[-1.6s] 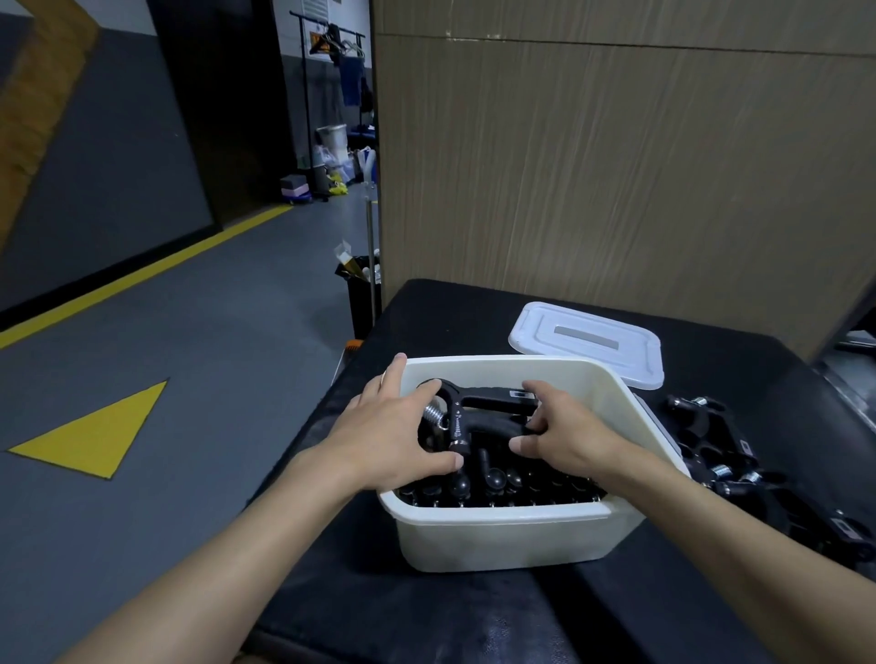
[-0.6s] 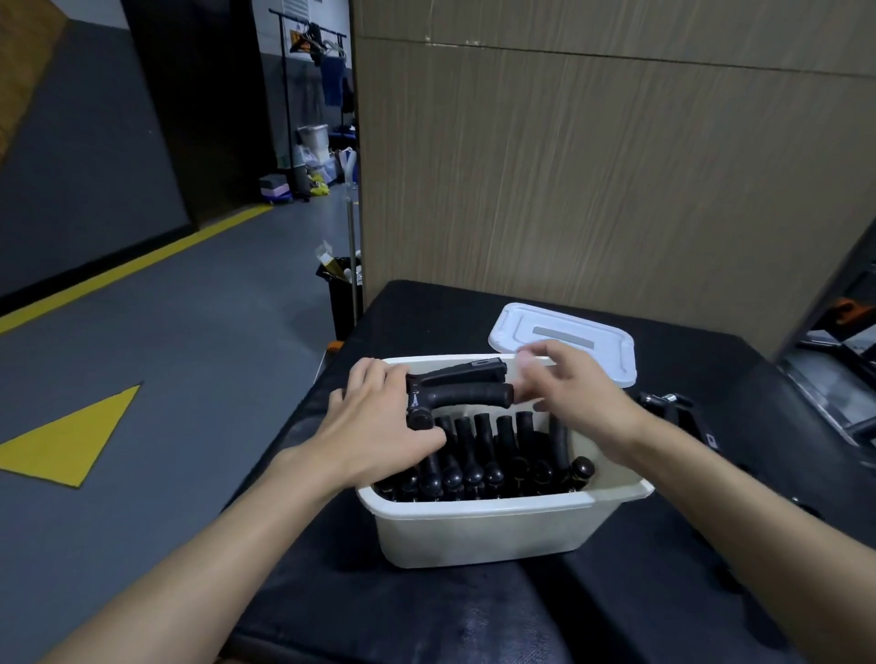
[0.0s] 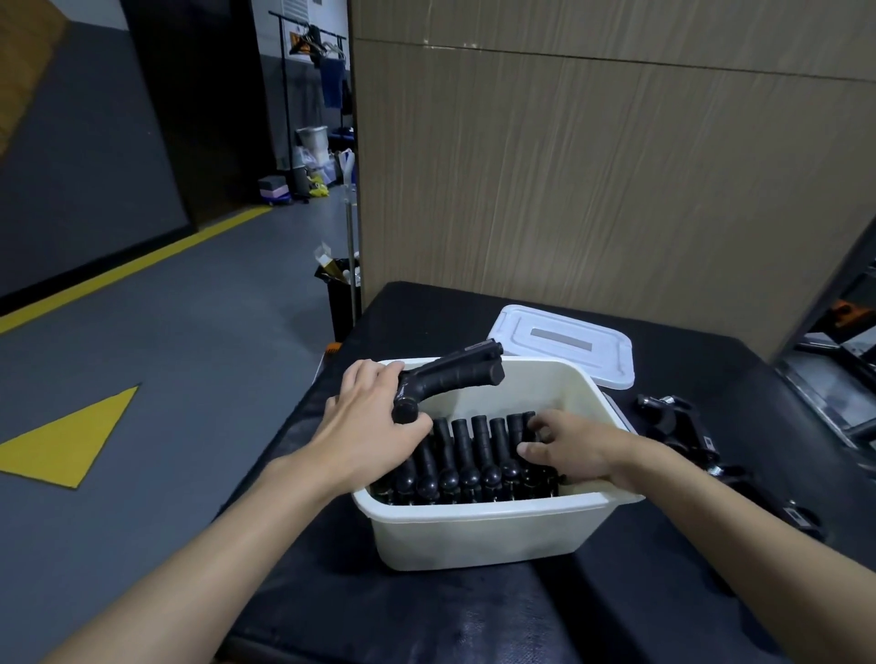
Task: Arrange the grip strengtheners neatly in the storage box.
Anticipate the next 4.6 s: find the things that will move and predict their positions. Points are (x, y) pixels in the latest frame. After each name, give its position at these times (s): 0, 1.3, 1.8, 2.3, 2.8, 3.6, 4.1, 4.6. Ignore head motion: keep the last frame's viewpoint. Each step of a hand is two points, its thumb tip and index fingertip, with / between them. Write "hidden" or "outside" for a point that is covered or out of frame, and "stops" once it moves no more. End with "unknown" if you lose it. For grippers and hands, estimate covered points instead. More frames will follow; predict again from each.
black grip strengthener: (438, 379) (433, 371) (433, 370) (434, 368) (439, 386) (439, 416) (438, 415) (460, 420)
left hand: (422, 408)/(409, 365) (382, 402)/(385, 349) (378, 405)/(384, 348) (382, 402)/(387, 347) (380, 405)/(400, 351) (421, 450)/(415, 394) (435, 463)/(416, 385) (443, 463)/(418, 413)
right hand: (515, 445)/(522, 437) (415, 422)/(413, 417) (519, 420)/(530, 426) (515, 447)/(505, 454) (516, 358)/(512, 379) (480, 440)/(480, 437) (486, 439)/(480, 437) (511, 436)/(509, 436)

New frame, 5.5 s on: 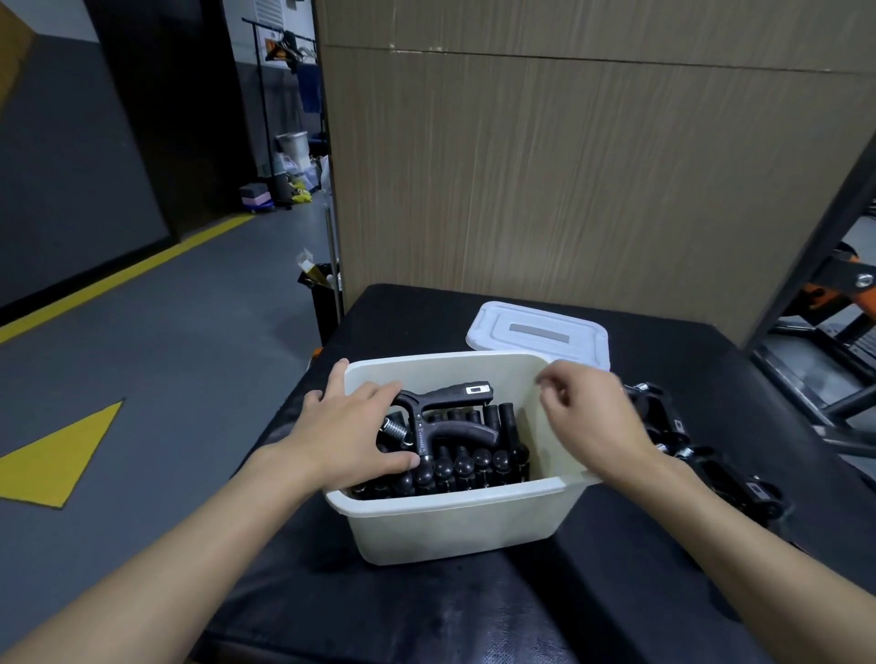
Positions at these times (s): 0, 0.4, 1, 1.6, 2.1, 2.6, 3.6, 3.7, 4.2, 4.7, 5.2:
black grip strengthener: (438, 418) (443, 421) (456, 423) (446, 426) (430, 426) (430, 426) (430, 426) (430, 426) (430, 426) (430, 426) hidden
black grip strengthener: hidden (659, 460) (671, 461) (643, 303) (450, 371) (435, 378) (443, 396) (439, 401) (433, 404) (433, 407) (443, 411)
left hand: (421, 453)/(400, 380) (420, 449)/(402, 384) (412, 421)/(409, 382) (391, 400)/(403, 370) (393, 376)/(400, 361) (385, 371)/(391, 383) (399, 393)/(400, 388) (399, 399)/(397, 377) (391, 410)/(393, 361) (379, 410)/(388, 360) (361, 408)/(383, 361)
right hand: (552, 382)/(537, 387) (589, 506)/(601, 493) (619, 462)/(605, 443) (623, 297)/(635, 302) (429, 338)/(483, 325) (475, 331)/(475, 341) (466, 338)/(480, 344) (461, 337)/(477, 353) (484, 383)/(488, 374) (494, 399)/(507, 382) (589, 411)/(585, 410)

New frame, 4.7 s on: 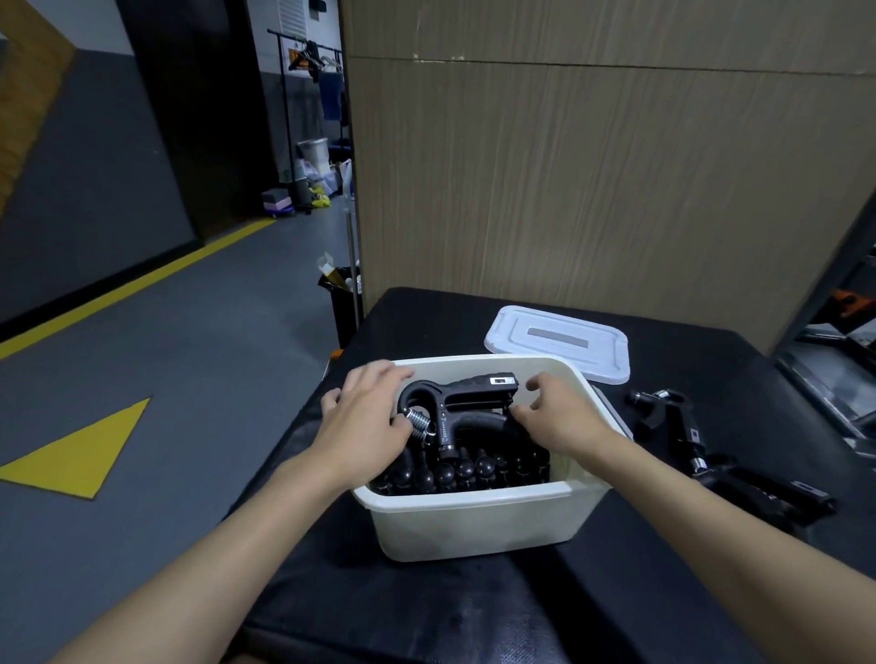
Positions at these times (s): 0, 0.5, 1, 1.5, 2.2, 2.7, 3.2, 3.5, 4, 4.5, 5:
black grip strengthener: (454, 408) (463, 411) (498, 411) (498, 409) (499, 410) (482, 406) (471, 410) (468, 411) (472, 404) stops
left hand: (401, 410)/(411, 362) (384, 408)/(406, 363) (419, 402)/(440, 358) (427, 397)/(443, 367) (456, 391)/(456, 379) (429, 369)/(434, 371) (419, 395)/(417, 402) (428, 392)/(426, 393) (420, 395)/(420, 399) (436, 370)/(454, 361) (445, 371)/(451, 373)
right hand: (514, 401)/(527, 385) (610, 415)/(605, 414) (658, 413)/(647, 431) (680, 446)/(669, 447) (561, 428)/(564, 433) (567, 428)/(563, 440) (504, 424)/(513, 410) (506, 437)/(503, 413) (553, 403)/(562, 403) (555, 406)/(559, 393) (565, 421)/(565, 398)

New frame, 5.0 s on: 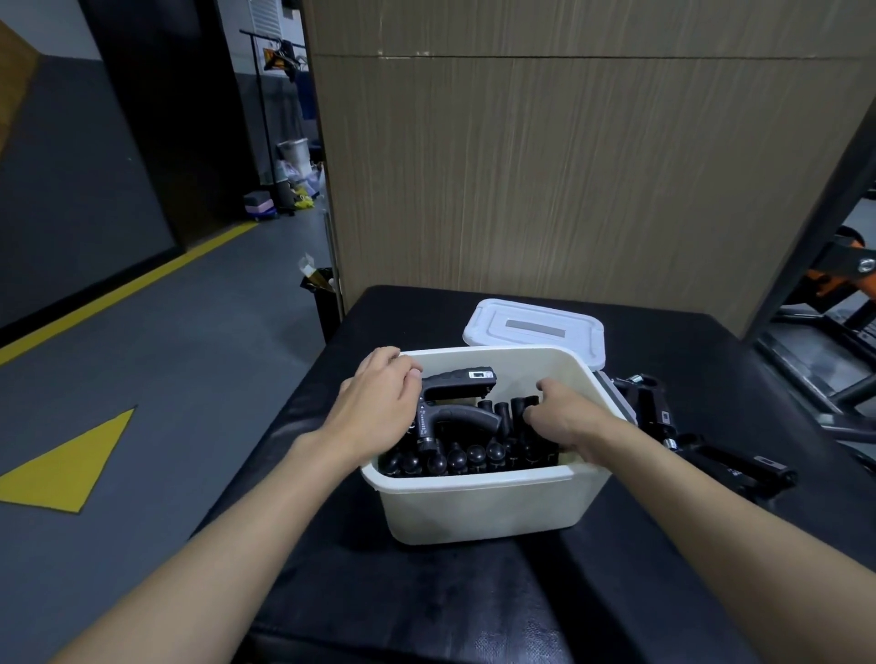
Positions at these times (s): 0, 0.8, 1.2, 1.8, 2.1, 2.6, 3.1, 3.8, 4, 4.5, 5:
black grip strengthener: (736, 465) (715, 470) (721, 447) (488, 376) (460, 406) (466, 460) (472, 466) (480, 478) (480, 480) (473, 466) (473, 466)
black grip strengthener: (742, 510) (742, 510) (742, 510) hidden hidden hidden hidden (730, 513) (722, 493) (598, 365) (463, 414)
left hand: (412, 366)/(421, 368) (423, 389)/(419, 382) (417, 387)/(415, 380) (444, 411)/(454, 355) (430, 418)/(443, 397) (448, 461)/(442, 476) (457, 444)/(409, 470) (455, 451)/(448, 474) (452, 451)/(441, 474) (430, 398)/(448, 384) (432, 416)/(441, 398)
right hand: (535, 409)/(535, 387) (702, 476)/(698, 466) (762, 469)/(740, 450) (548, 341)/(556, 338) (510, 363)/(527, 380) (486, 441)/(513, 457) (569, 397)/(559, 413) (673, 528)/(659, 517) (692, 496)/(675, 492) (654, 357)/(650, 326) (521, 395)/(507, 366)

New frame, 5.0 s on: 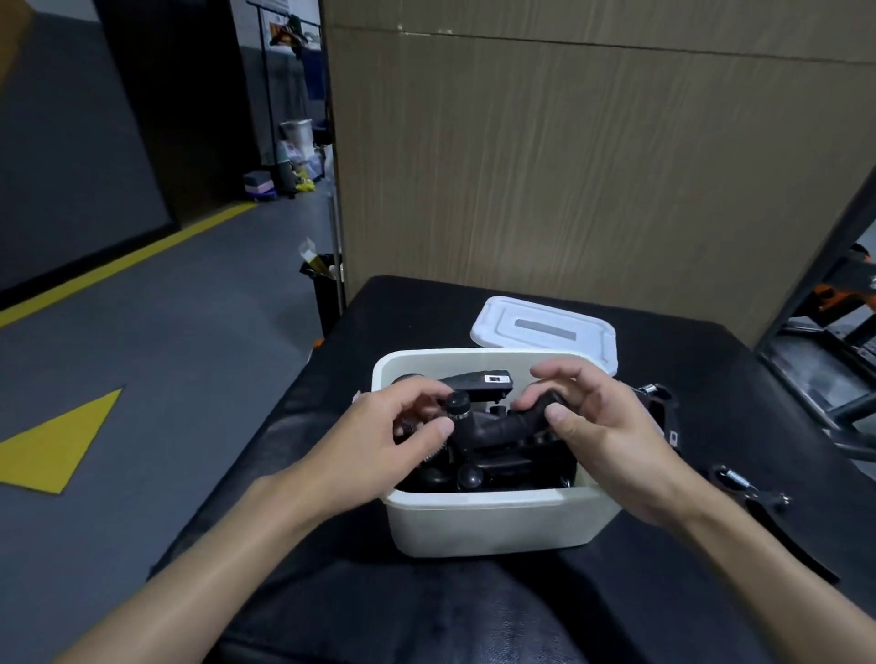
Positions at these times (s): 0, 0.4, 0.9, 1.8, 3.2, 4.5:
black grip strengthener: (490, 427) (479, 439) (486, 448) (486, 469) (501, 463) (498, 453)
left hand: (448, 424)/(459, 404) (452, 435)/(456, 427) (453, 442)/(463, 434) (470, 459)/(470, 458) (459, 437)/(440, 469) (461, 414)/(463, 445)
right hand: (547, 405)/(532, 372) (528, 421)/(508, 410) (538, 436)/(517, 432) (505, 451)/(500, 464) (542, 425)/(555, 443) (538, 447)/(536, 446)

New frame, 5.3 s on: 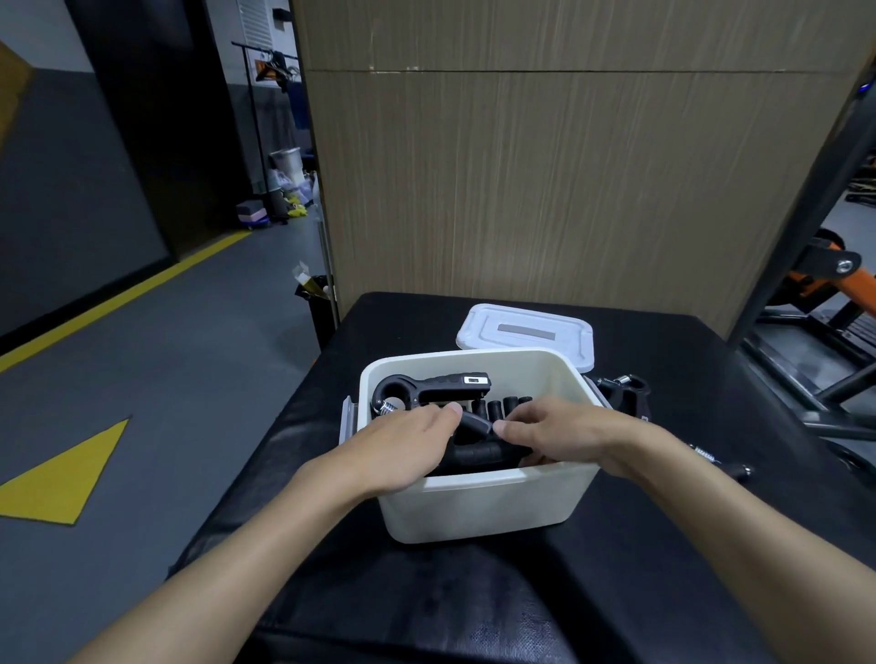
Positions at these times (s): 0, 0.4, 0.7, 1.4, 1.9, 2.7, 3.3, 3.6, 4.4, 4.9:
white plastic storage box: (485, 446) (485, 446) (485, 446) (485, 446) (485, 446) (485, 446) (485, 446) (485, 446) (473, 448) (515, 441)
black grip strengthener: (476, 446) (477, 442) (481, 438) (497, 439) (523, 383) (543, 401) (536, 404) (506, 369) stops
left hand: (454, 395)/(442, 438) (451, 399)/(456, 428) (458, 413)/(464, 439) (471, 388)/(489, 417) (528, 367)/(502, 356) (516, 387)/(517, 417) (528, 418)/(515, 433) (456, 363)/(458, 345) (421, 374)/(405, 405) (463, 394)/(443, 413)
right hand: (491, 425)/(497, 443) (490, 423)/(504, 424) (492, 441)/(511, 432) (505, 423)/(505, 419) (536, 346)/(538, 353) (544, 388)/(555, 403) (550, 407)/(556, 425) (574, 442)/(599, 450) (567, 385)/(561, 368) (581, 390)/(558, 381)

